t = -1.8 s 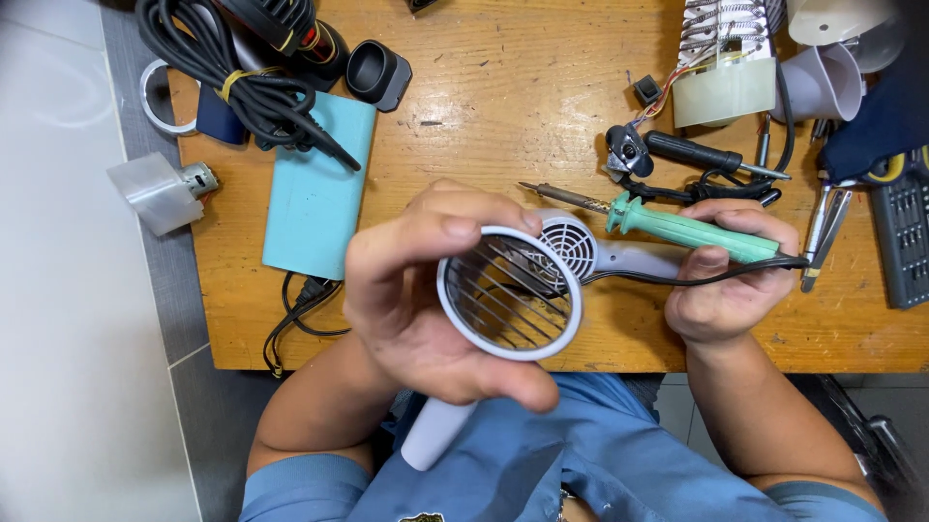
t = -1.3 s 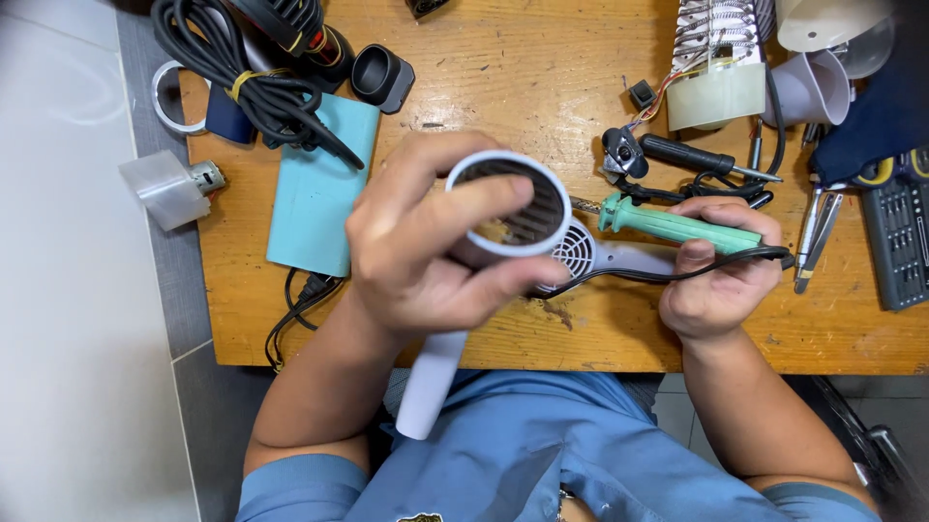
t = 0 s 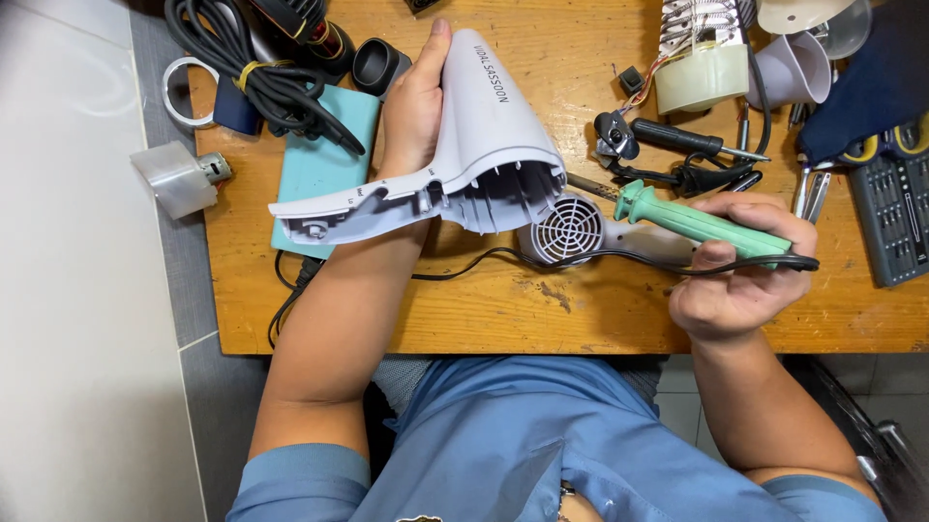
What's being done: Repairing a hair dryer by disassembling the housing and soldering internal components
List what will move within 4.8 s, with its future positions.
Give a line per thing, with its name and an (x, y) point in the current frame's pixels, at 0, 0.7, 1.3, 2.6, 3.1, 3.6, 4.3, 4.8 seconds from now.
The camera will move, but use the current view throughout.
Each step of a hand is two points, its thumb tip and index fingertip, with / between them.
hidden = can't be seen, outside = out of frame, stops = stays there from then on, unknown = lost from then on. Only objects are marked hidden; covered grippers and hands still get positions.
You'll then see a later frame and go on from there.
lavender Vidal Sassoon hair dryer housing: (483, 133) (469, 100) (447, 136) (471, 108) (470, 108) (482, 104) (501, 108) (521, 116)
green-handled soldering iron: (675, 218) (684, 310) (706, 145) hidden hidden hidden hidden hidden
round black slatted grille: hidden hidden (477, 324) (554, 191) (479, 116) hidden hidden hidden
left hand: (443, 22)/(441, 84) (420, 14)/(447, 52) (419, 133)/(438, 156) (405, 58)/(439, 101) (409, 36)/(453, 74) (446, 35)/(466, 69) (436, 31)/(476, 46) (457, 40)/(465, 70)
right hand: (722, 232)/(744, 215) (719, 375)/(785, 375) (716, 231)/(734, 214) (567, 198)/(568, 176) (463, 210)/(486, 116) (460, 207)/(499, 95) (533, 186)/(559, 165) (571, 190)/(592, 169)

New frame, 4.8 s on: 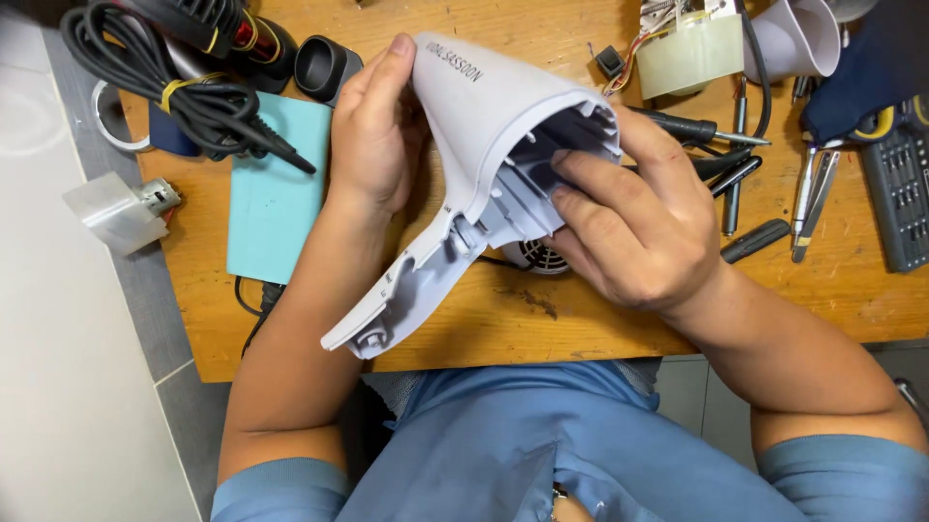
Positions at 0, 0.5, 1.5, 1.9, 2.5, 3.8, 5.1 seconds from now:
lavender Vidal Sassoon hair dryer housing: (486, 133) (515, 144) (534, 175) (539, 188) (546, 170) (543, 173) (527, 200)
left hand: (408, 47)/(422, 80) (422, 66)/(466, 65) (449, 144)/(458, 112) (461, 117)/(451, 116) (433, 86)/(455, 81) (475, 108)/(501, 74) (451, 88)/(508, 56)
right hand: (546, 222)/(569, 194) (577, 236)/(591, 209) (609, 258)/(625, 228) (625, 269)/(643, 250) (622, 257)/(636, 232) (596, 263)/(624, 237) (604, 284)/(621, 263)

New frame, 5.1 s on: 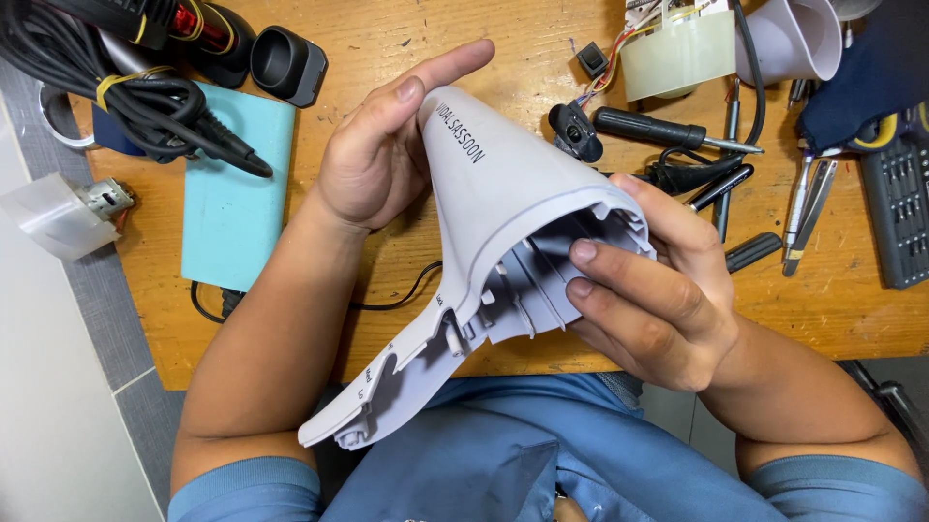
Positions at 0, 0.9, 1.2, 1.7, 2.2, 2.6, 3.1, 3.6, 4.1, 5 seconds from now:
lavender Vidal Sassoon hair dryer housing: (496, 210) (503, 189) (504, 191) (501, 190) (499, 190) (497, 201) (499, 207) (500, 190) stops
left hand: (413, 87)/(482, 50) (413, 76)/(449, 40) (411, 76)/(458, 43) (406, 75)/(458, 49) (427, 73)/(434, 22) (442, 84)/(427, 24) (435, 108)/(447, 60) (419, 87)/(443, 42) (435, 100)/(445, 49) (443, 95)/(452, 71)
right hand: (575, 303)/(594, 281) (569, 290)/(588, 266) (568, 287)/(590, 265) (563, 284)/(587, 266) (563, 288)/(585, 268) (564, 301)/(581, 280) (578, 313)/(593, 292) (565, 290)/(586, 274) stops

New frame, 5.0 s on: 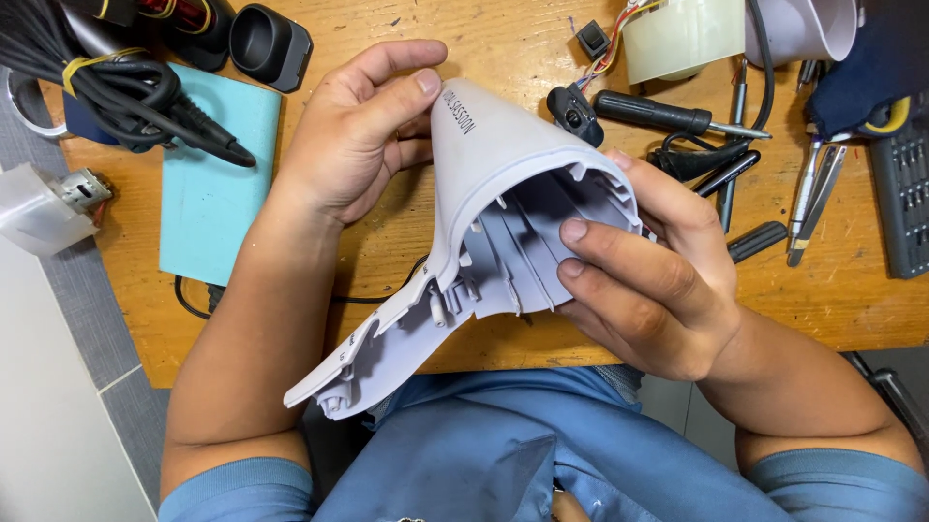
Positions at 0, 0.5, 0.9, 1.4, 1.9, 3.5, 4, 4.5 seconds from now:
lavender Vidal Sassoon hair dryer housing: (493, 178) (495, 180) (491, 181) (496, 181) (495, 175) (409, 140) (433, 98) (456, 134)
green-handled soldering iron: hidden hidden hidden hidden hidden (704, 97) (852, 341) (667, 275)
left hand: (433, 81)/(442, 56) (433, 77)/(440, 59) (434, 78)/(441, 60) (433, 75)/(450, 72) (424, 62)/(435, 94) (299, 22)/(386, 28) (312, 18)/(358, 44) (348, 18)/(417, 32)
right hand: (559, 281)/(584, 261) (561, 283)/(584, 266) (561, 282)/(584, 265) (557, 284)/(587, 268) (559, 290)/(585, 269) (841, 158)/(811, 151) (830, 360)/outside (747, 406)/(848, 376)

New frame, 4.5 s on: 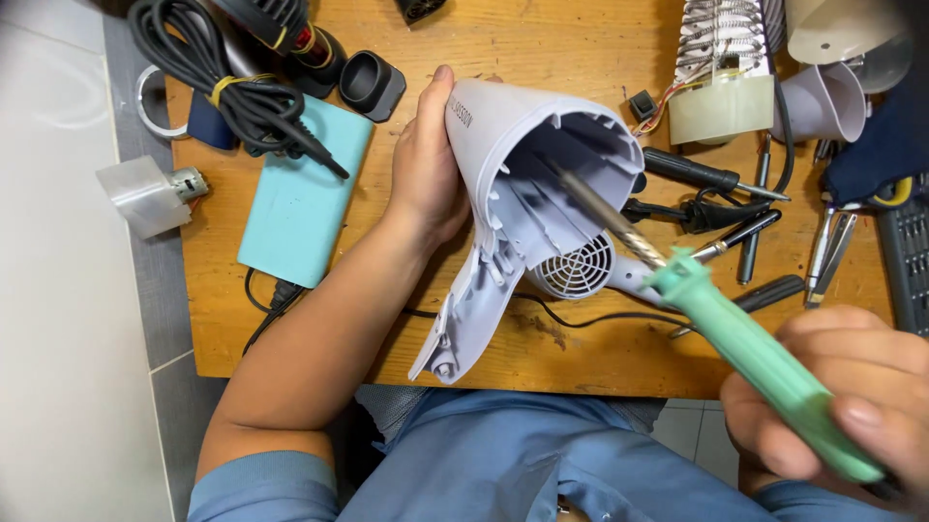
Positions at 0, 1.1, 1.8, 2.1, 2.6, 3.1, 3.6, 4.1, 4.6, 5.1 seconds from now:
lavender Vidal Sassoon hair dryer housing: (515, 174) (539, 222) (532, 215) (531, 210) stops
green-handled soldering iron: (704, 307) (606, 237) (602, 243) (609, 245) (611, 242) (613, 238) (616, 239) (615, 242) (615, 240) (610, 236)
left hand: (444, 73)/(493, 88) (504, 100)/(537, 139) (502, 101)/(536, 133) (496, 99)/(532, 130) (501, 96)/(525, 132) (498, 97)/(527, 132) (496, 95)/(522, 128) (484, 98)/(494, 138) stops
right hand: (774, 428)/(864, 400) (612, 325)/(656, 291) (599, 339)/(647, 319) (606, 351)/(658, 332) (604, 337)/(654, 315) (610, 333)/(658, 310) (612, 334)/(661, 310) (610, 339)/(661, 316) (608, 333)/(658, 310) (603, 322)/(651, 302)

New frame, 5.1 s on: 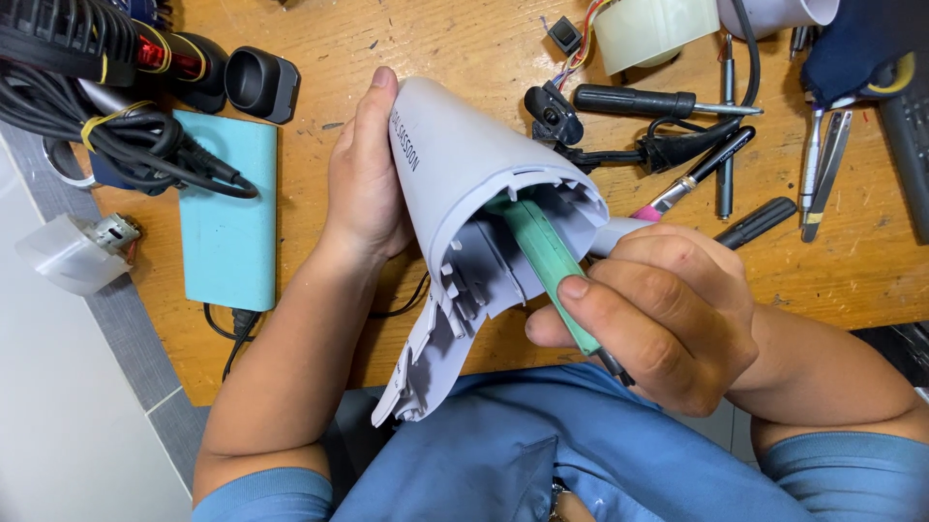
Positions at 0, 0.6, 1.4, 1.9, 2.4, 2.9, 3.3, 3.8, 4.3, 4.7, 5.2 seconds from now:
lavender Vidal Sassoon hair dryer housing: (464, 186) (466, 178) (457, 183) (453, 188) (455, 189) (307, 167) (323, 275) (391, 235) (383, 223) (375, 219) (372, 215)
green-handled soldering iron: (523, 218) (523, 212) (510, 231) (505, 235) (503, 235) (774, 214) (716, 127) (642, 160) (635, 152) (637, 150) (635, 144)
round black slatted grille: hidden hidden hidden hidden hidden hidden (336, 262) (366, 186) (338, 152) (328, 151) (319, 151)
left hand: (383, 76)/(409, 111) (385, 73)/(442, 85) (382, 70)/(445, 83) (383, 71)/(445, 81) (380, 68)/(442, 80) (25, 95)/(49, 26) (451, 344)/(120, 218) (416, 284)/(246, 78) (357, 256)/(241, 50) (333, 261)/(230, 46) (340, 259)/(209, 59)
right hand: (533, 316)/(577, 289) (529, 308)/(568, 276) (542, 317)/(569, 270) (531, 313)/(561, 274) (531, 307)/(556, 270) outside/(909, 263) outside/(872, 155) (804, 213)/(812, 141) (782, 202)/(797, 134) (761, 202)/(793, 133) (778, 197)/(800, 133)

